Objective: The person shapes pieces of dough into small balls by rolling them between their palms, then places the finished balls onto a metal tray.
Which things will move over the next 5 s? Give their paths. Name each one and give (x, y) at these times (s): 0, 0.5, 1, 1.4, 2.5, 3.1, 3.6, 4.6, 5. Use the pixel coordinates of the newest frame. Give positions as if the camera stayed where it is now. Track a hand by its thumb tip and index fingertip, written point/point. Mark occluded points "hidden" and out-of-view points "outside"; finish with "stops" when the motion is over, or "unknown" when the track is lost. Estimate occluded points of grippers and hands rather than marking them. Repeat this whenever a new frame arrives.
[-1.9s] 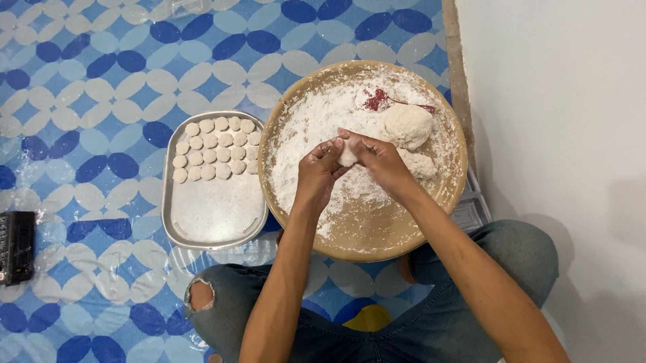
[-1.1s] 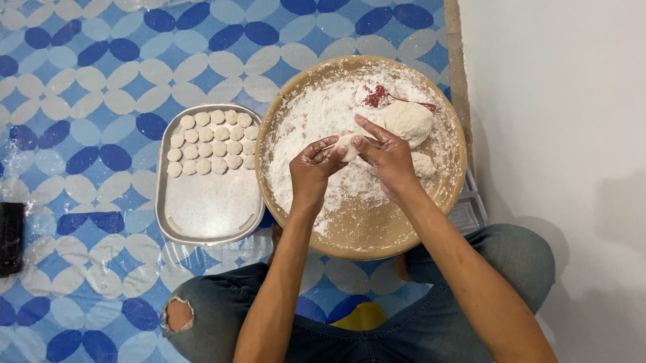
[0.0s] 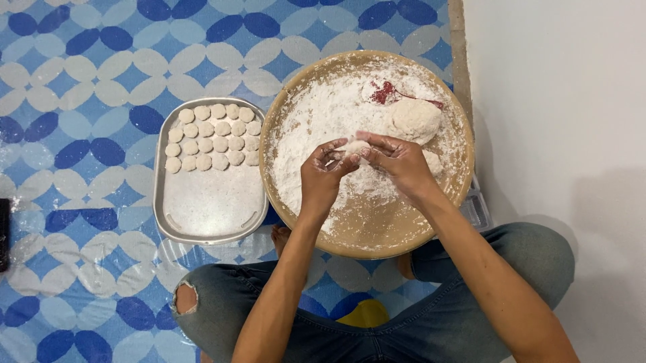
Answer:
left hand: (356, 157)/(344, 141) (366, 168)/(355, 152) (342, 146)/(353, 148) (340, 150)/(343, 146) (354, 156)/(345, 141) (352, 155)/(342, 139) (352, 155)/(332, 129) (343, 146)/(335, 131) (353, 154)/(347, 145)

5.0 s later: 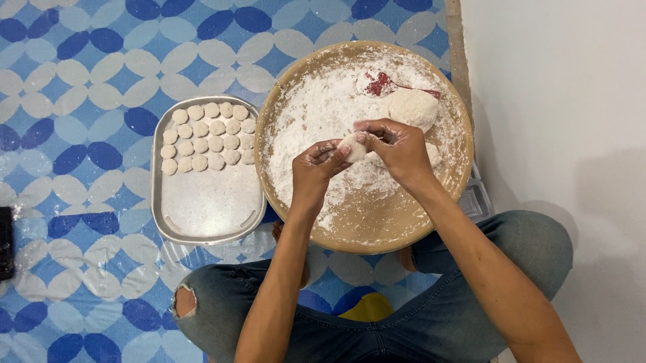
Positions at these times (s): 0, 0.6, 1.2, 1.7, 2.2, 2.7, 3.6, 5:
small dough ball: (352, 148) (362, 131) (363, 132) (352, 146) (343, 144) (333, 143) (331, 145) (327, 130)
left hand: (348, 149)/(342, 140) (335, 145)/(335, 130) (341, 152)/(333, 137) (350, 153)/(339, 130) (338, 144)/(330, 136) (330, 145)/(324, 129) (332, 153)/(310, 120) (317, 123)/(285, 86)
right hand: (357, 137)/(358, 123) (367, 125)/(370, 111) (364, 126)/(367, 112) (351, 143)/(353, 126) (347, 151)/(350, 118) (336, 150)/(332, 124) (341, 140)/(347, 133) (329, 119)/(333, 99)

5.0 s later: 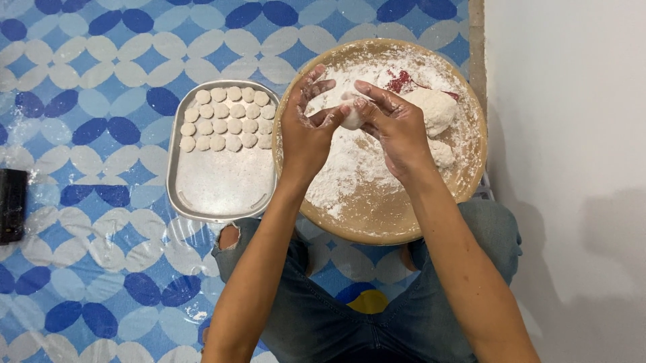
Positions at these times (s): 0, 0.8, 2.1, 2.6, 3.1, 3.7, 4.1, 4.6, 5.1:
small dough ball: (351, 113) (293, 106) hidden hidden hidden hidden hidden hidden (195, 170)
flat dough disc: (206, 111) (206, 111) (206, 111) hidden hidden hidden hidden (217, 120) (217, 113)
left hand: (342, 105)/(315, 67) (302, 120)/(283, 87) (183, 146)/(179, 137) (188, 149)/(184, 136) (186, 143)/(182, 129) (192, 140)/(181, 126) (195, 134)/(185, 126) (203, 118)/(200, 104) (207, 118)/(198, 106)
right hand: (355, 102)/(360, 84) (303, 105)/(310, 93) (199, 135)/(195, 131) (213, 115)/(201, 115) (223, 118)/(209, 112) (201, 140)/(195, 133) (215, 140)/(206, 127) (227, 112)/(217, 97) (222, 113)/(213, 102)

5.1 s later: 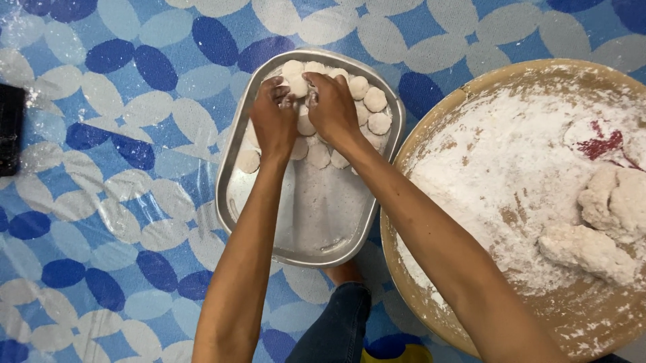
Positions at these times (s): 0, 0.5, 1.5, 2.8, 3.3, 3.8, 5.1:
flat dough disc: (297, 87) (296, 93) (608, 310) stops
left hand: (291, 99)/(283, 79) (296, 102)/(291, 84) (331, 115)/(338, 100) (563, 281)/(556, 280) outside outside (621, 271)/(643, 277)
right hand: (312, 98)/(304, 78) (320, 112)/(318, 92) (366, 117)/(356, 105) outside/(567, 206) outside outside outside

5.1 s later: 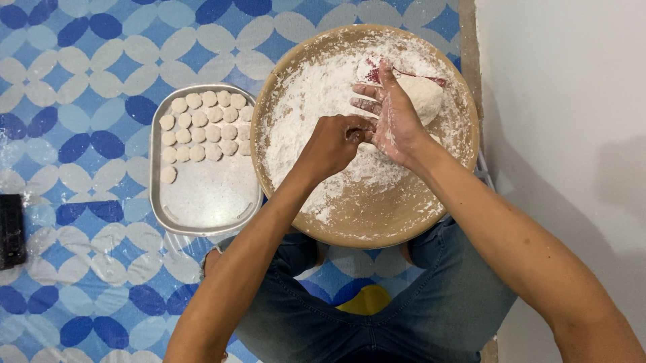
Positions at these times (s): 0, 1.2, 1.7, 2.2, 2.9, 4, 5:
left hand: (359, 135)/(374, 133) (355, 125)/(365, 123) (353, 129)/(361, 131) (364, 126)/(357, 124) (362, 132)/(363, 117) (354, 111)/(348, 123) (361, 130)/(359, 129)
right hand: (386, 65)/(352, 87) (378, 56)/(348, 63) (415, 35)/(362, 62) (408, 34)/(343, 56) (413, 36)/(346, 58) (386, 55)/(355, 38) (392, 55)/(358, 58)

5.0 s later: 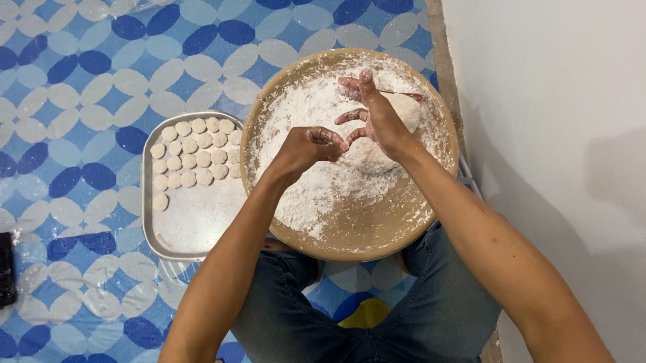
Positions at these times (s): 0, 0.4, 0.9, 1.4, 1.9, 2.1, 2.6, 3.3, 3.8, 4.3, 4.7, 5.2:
elongated dough lump: (367, 156) (367, 156) (367, 156) (367, 156) (367, 156) (367, 156) (396, 168) (390, 180) (414, 171) (435, 161) (412, 161) (409, 173)
left hand: (346, 145)/(344, 145) (342, 137)/(340, 129) (344, 141)/(345, 142) (337, 128)/(339, 133) (333, 127)/(335, 135) (324, 143)/(326, 146) (323, 159)/(316, 163) (391, 176)/(365, 136) (384, 166)/(378, 147) (396, 184)/(367, 117) (394, 177)/(369, 155) (381, 182)/(373, 164)
right hand: (367, 76)/(338, 79) (370, 72)/(341, 81) (385, 76)/(345, 88) (387, 80)/(351, 79) (358, 99)/(354, 106) (359, 162)/(356, 146) (368, 172)/(362, 159) (375, 154)/(364, 144) (389, 155)/(386, 129) (373, 146)/(366, 135) (380, 137)/(376, 118) (373, 163)/(358, 143)

